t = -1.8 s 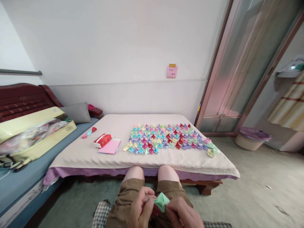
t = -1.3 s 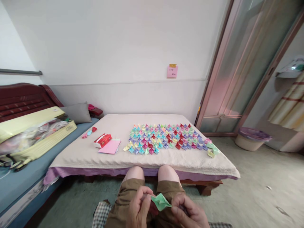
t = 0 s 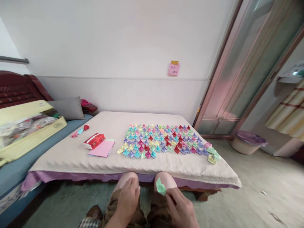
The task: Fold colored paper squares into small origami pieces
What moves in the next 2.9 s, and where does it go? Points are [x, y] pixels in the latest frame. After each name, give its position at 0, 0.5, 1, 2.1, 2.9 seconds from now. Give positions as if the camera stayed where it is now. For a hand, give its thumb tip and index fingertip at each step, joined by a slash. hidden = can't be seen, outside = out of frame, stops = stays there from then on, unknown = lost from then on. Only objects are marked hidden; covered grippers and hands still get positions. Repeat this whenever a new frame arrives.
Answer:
green origami piece: [161, 187] [159, 156] stops
left hand: [137, 188]/[139, 183] [134, 193]/[137, 182] [134, 193]/[137, 182] [135, 199]/[137, 188] [139, 200]/[140, 185]
right hand: [167, 194]/[165, 199] [161, 160]/[162, 161] [160, 174]/[157, 176] [158, 182]/[155, 178] [157, 182]/[153, 176]

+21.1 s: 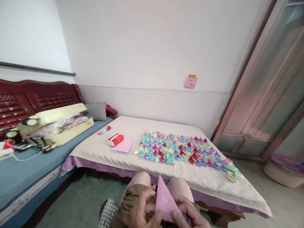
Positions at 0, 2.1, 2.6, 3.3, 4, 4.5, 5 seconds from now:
pink paper square: [166, 204] [164, 205] [168, 210] [168, 212] [164, 212] [165, 214] [170, 213]
left hand: [162, 211]/[157, 195] [162, 214]/[154, 214] [164, 219]/[157, 204] [156, 198]/[157, 191] [159, 202]/[162, 201] [157, 202]/[157, 190] [161, 202]/[165, 204]

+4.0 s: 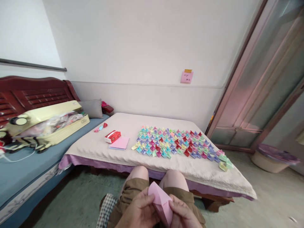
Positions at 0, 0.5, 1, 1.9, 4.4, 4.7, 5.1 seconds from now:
pink paper square: [161, 202] [161, 204] [167, 203] [162, 199] [166, 205] stops
left hand: [156, 193]/[159, 193] [154, 194]/[154, 183] [157, 193]/[162, 195] [159, 197]/[157, 203] [164, 210]/[159, 201] [163, 203]/[160, 206] [159, 201]/[163, 206]
right hand: [171, 202]/[173, 206] [170, 202]/[171, 206] [176, 195]/[175, 198] [165, 199]/[167, 184] unknown

